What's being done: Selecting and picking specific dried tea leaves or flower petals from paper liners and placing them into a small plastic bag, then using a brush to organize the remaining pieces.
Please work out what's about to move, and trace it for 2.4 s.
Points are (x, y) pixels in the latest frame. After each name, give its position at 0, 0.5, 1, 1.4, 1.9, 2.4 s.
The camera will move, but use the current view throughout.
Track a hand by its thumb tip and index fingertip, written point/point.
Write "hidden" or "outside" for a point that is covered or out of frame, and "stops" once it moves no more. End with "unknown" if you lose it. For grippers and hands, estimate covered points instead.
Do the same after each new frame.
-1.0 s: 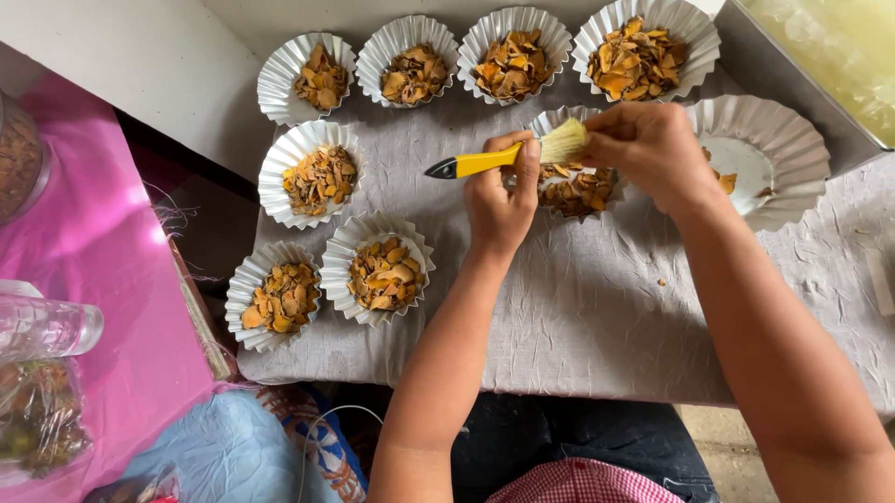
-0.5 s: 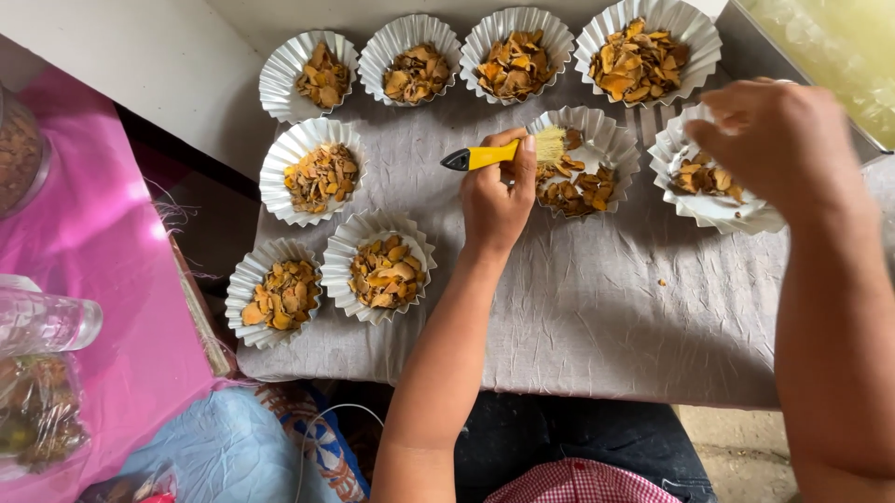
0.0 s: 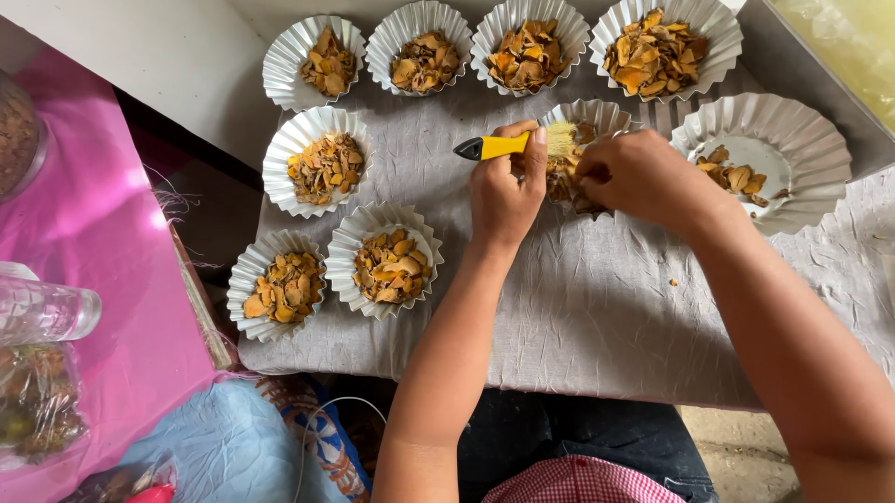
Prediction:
yellow-handled paintbrush: (515, 144) (510, 142) (504, 138) (488, 136) (498, 143) (517, 145)
dried orange-brown slice: hidden hidden hidden hidden (596, 139) (737, 161)
left hand: (540, 138)/(536, 129) (535, 137)/(544, 134) (532, 132)/(536, 124) (515, 123)/(517, 116) (527, 129)/(531, 118) (545, 138)/(543, 128)
right hand: (582, 183)/(575, 184) (626, 130)/(625, 122) (759, 155)/(753, 155) (575, 186)/(577, 148) (603, 139)/(599, 128) (744, 162)/(745, 154)

